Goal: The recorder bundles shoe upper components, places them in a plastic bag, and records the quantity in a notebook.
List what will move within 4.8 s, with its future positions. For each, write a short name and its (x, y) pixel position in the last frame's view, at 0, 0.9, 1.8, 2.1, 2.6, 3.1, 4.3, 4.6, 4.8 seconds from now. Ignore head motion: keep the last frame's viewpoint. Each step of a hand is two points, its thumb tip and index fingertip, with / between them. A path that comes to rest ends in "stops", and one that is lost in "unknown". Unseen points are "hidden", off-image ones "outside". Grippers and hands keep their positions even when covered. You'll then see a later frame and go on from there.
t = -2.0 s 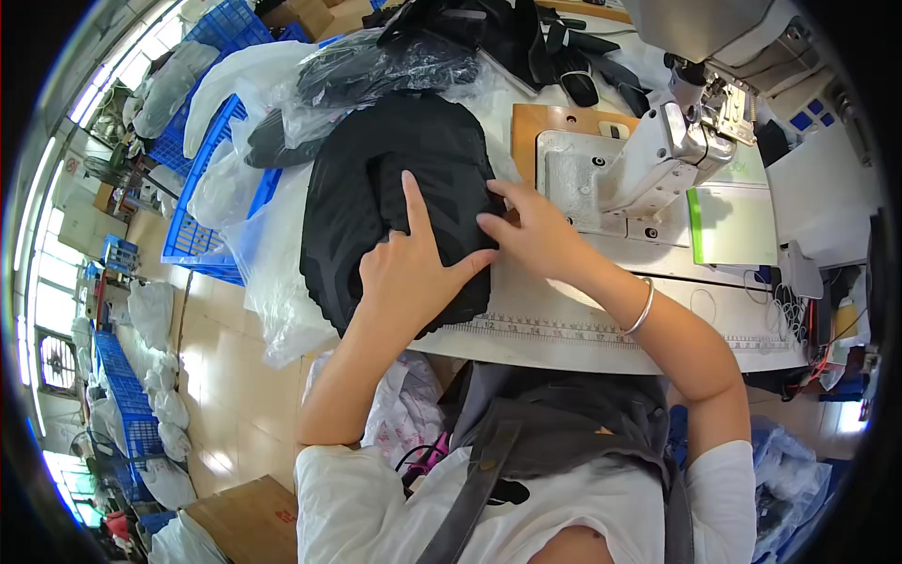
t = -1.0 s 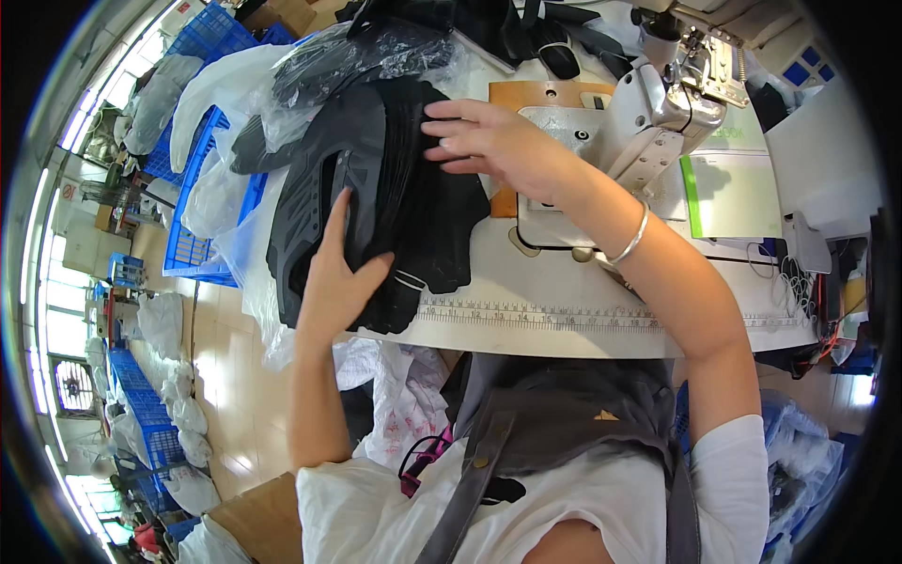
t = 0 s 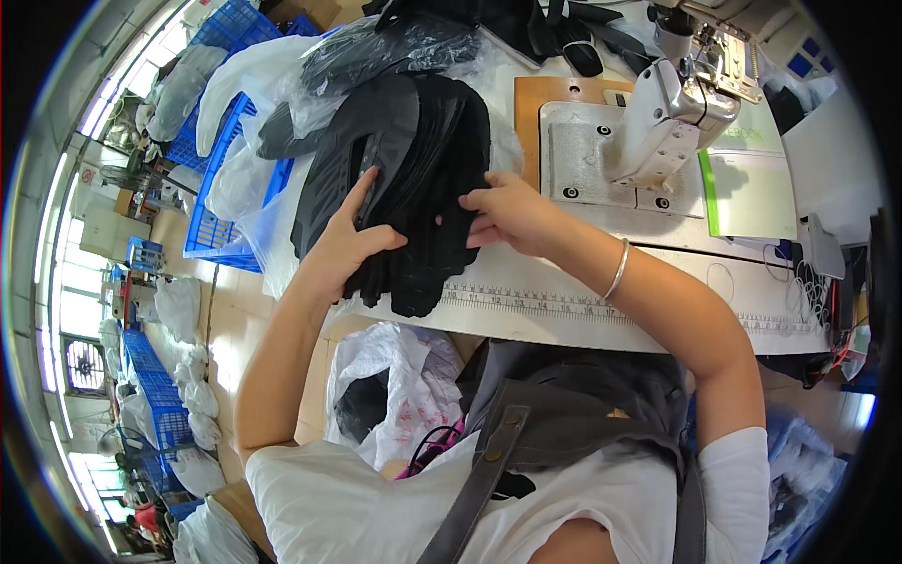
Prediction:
stack of black shoe uppers: (397, 186) (421, 177) (383, 183) (362, 201) (346, 210) (362, 202) (357, 139) (327, 182) (327, 182)
white elastic band: (720, 279) (718, 283) (474, 284) (447, 268) (437, 260) (376, 250) (430, 216) (441, 200) (425, 205)
left hand: (400, 241)/(380, 178) (406, 252)/(382, 176) (409, 216)/(405, 182) (434, 257)/(404, 174) (429, 287)/(411, 273) (335, 268)/(326, 291) (448, 165)/(431, 168) (466, 172)/(437, 179) (467, 164)/(441, 177)
right hand: (460, 195)/(468, 192) (721, 312)/(730, 297) (447, 271)/(464, 287) (428, 245)/(430, 267) (412, 236)/(410, 248) (421, 227)/(421, 240) (445, 261)/(497, 281) (430, 243)/(449, 219) (427, 251)/(441, 233)

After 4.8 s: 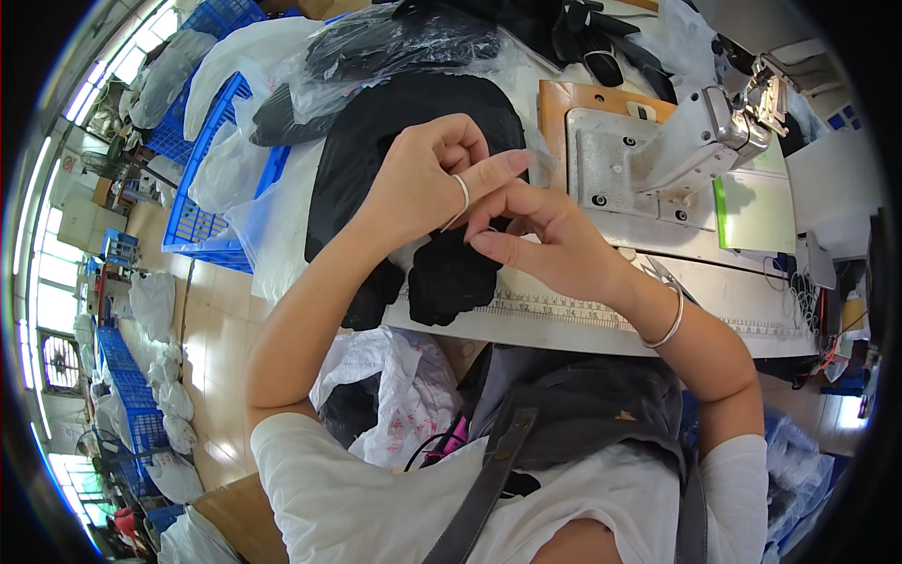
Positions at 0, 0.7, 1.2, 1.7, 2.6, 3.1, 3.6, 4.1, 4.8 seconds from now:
stack of black shoe uppers: (359, 169) (418, 169) (420, 171) (424, 177) (416, 180) (409, 178) (379, 195) (387, 183) (404, 174)
white elastic band: (462, 202) (468, 206) (455, 253) (474, 211) (447, 242) (458, 236) (385, 232) (424, 221) (479, 235)
left hand: (511, 161)/(479, 173) (419, 267)/(414, 252) (439, 247)/(406, 259) (373, 225)/(366, 200) (325, 167)/(336, 180) (329, 164)/(339, 182) (317, 174)/(329, 184) (322, 176)/(330, 184) (319, 181)/(333, 181)
right hand: (470, 253)/(481, 233) (518, 233)/(536, 221) (516, 252)/(495, 231) (522, 262)/(499, 246) (454, 178)/(487, 179) (441, 167)/(491, 173) (316, 158)/(390, 149) (354, 138)/(399, 142) (444, 142)/(452, 138)

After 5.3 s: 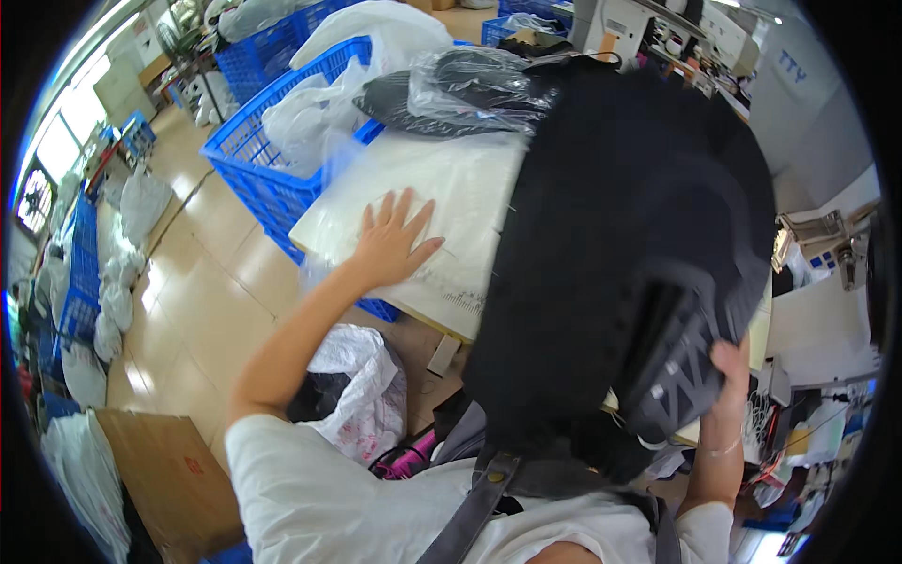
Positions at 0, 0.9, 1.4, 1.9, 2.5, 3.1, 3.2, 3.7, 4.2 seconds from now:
stack of black shoe uppers: (620, 261) (659, 341) (659, 352) (656, 354) (650, 354) (640, 370) (636, 368) (625, 391) (583, 391)
white elastic band: (651, 444) (657, 486) (653, 488) (653, 488) (653, 488) (644, 498) (642, 500) (638, 495) (617, 484)
clear plastic bag: (416, 204) (445, 248) (417, 187) (449, 149) (474, 215) (496, 183) (510, 186) (520, 205) (529, 200)
left hand: (436, 246)/(427, 204) (345, 268)/(377, 244) (357, 101)/(343, 112) (440, 164)/(423, 160) (454, 340)/(485, 297) (512, 220)/(494, 214) (534, 251)/(508, 239) (484, 210)/(513, 202) (504, 217)/(556, 199)
right hand: (713, 352)/(717, 292) (726, 416)/(729, 363) (719, 419)/(716, 368) (715, 417)/(714, 366) (714, 419)/(707, 368) (696, 431)/(692, 374) (694, 433)/(690, 374) (688, 422)/(677, 381) (637, 399)/(620, 356)

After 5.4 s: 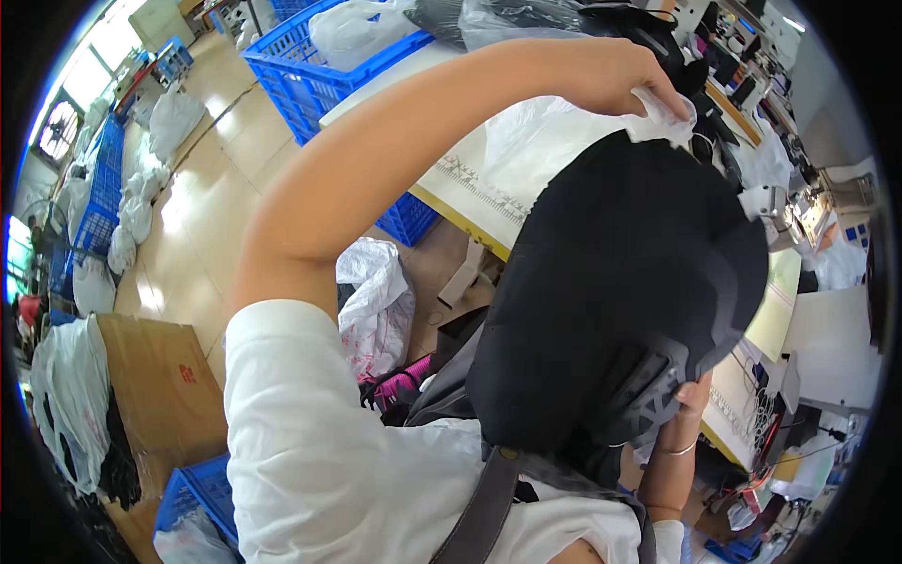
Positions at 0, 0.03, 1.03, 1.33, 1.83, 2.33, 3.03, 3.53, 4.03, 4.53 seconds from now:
stack of black shoe uppers: (613, 296) (616, 294) (576, 317) (587, 319) (589, 302) (575, 308) (541, 328) (541, 309) (538, 313) (543, 316)
white elastic band: (616, 446) (617, 447) (615, 432) (622, 430) (633, 438) (619, 434) (609, 421) stops
clear plastic bag: (550, 141) (547, 140) (649, 157) (653, 156) (625, 124) (649, 141) (636, 129) (635, 121) (586, 120) (570, 124)
left hand: (645, 113)/(688, 123) (641, 110)/(684, 119) (604, 259)/(660, 262) (617, 233)/(681, 230) (632, 111)/(591, 69) (623, 194)/(605, 192) (615, 203)/(594, 200) (605, 195)/(599, 184) (448, 119)/(452, 123) (490, 110)/(494, 153)
right hand: (676, 392)/(685, 319) (679, 396)/(686, 323) (611, 352)/(672, 254) (606, 348)/(697, 251) (587, 392)/(663, 274) (592, 371)/(653, 264) (559, 314)/(615, 229) (562, 308)/(626, 219) (563, 310)/(613, 239) (569, 320)/(621, 233)

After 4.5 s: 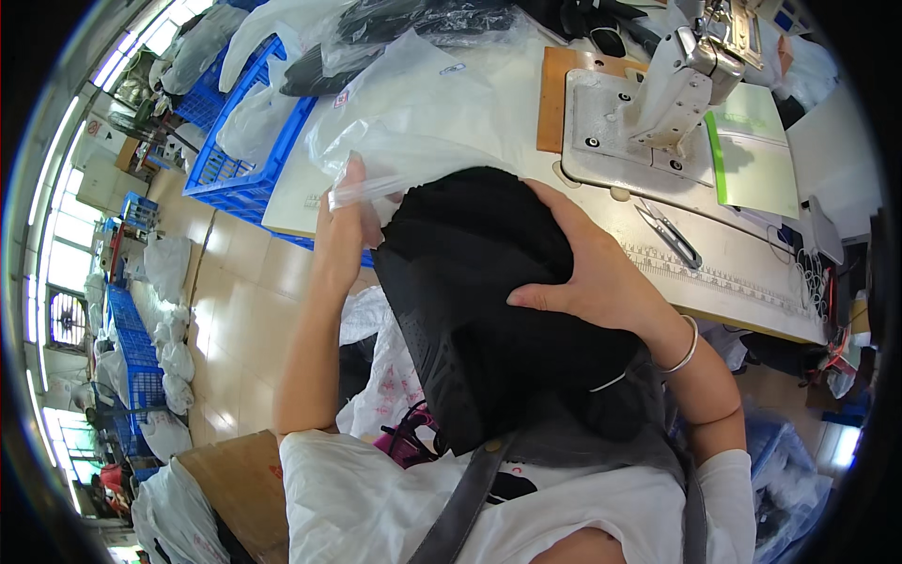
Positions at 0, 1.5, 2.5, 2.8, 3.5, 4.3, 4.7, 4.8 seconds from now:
stack of black shoe uppers: (490, 307) (500, 340) (503, 312) (502, 308) (508, 314) (523, 327) (523, 322) (502, 295)
white elastic band: (609, 384) (609, 379) (610, 378) (608, 379) (613, 388) (620, 397) (617, 401) (617, 344)
clear plastic bag: (416, 120) (383, 147) (398, 172) (404, 173) (478, 206) (500, 235) (499, 215) (483, 170)
left hand: (339, 160)/(383, 182) (401, 266)/(387, 269) (381, 273)/(382, 283) (397, 274)/(425, 272) (390, 309)/(423, 311) (417, 343)/(441, 341) (405, 316)/(452, 319) (371, 307)/(379, 281)
right hand: (518, 298)/(536, 183) (454, 228)/(468, 219) (524, 241)/(511, 226) (542, 203)/(538, 190) (625, 296)/(618, 269) (638, 326)/(637, 309) (635, 304)/(634, 291) (642, 236)/(634, 223)

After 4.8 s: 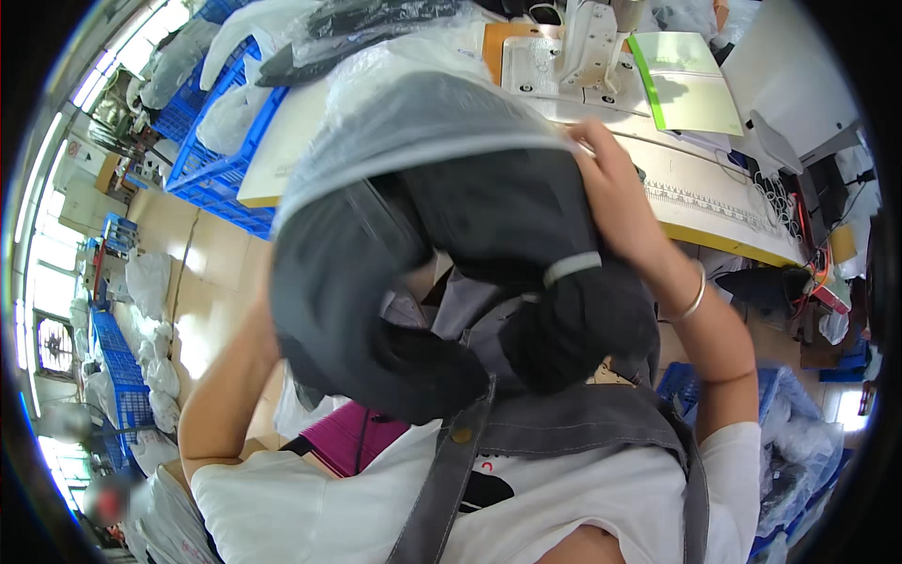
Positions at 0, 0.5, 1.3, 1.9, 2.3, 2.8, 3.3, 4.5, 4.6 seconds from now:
stack of black shoe uppers: (451, 226) (284, 8) (143, 158) (214, 32) (353, 138) (375, 123) (404, 116) stops
white elastic band: (572, 265) outside (148, 61) hidden hidden hidden hidden hidden hidden
clear plastic bag: (423, 113) (316, 52) (123, 143) (204, 23) (380, 160) (392, 138) (421, 123) (429, 126) (419, 131)
left hand: (333, 260)/(341, 239) (158, 75)/(171, 73) unknown
right hand: (569, 144)/(563, 139) outside unknown

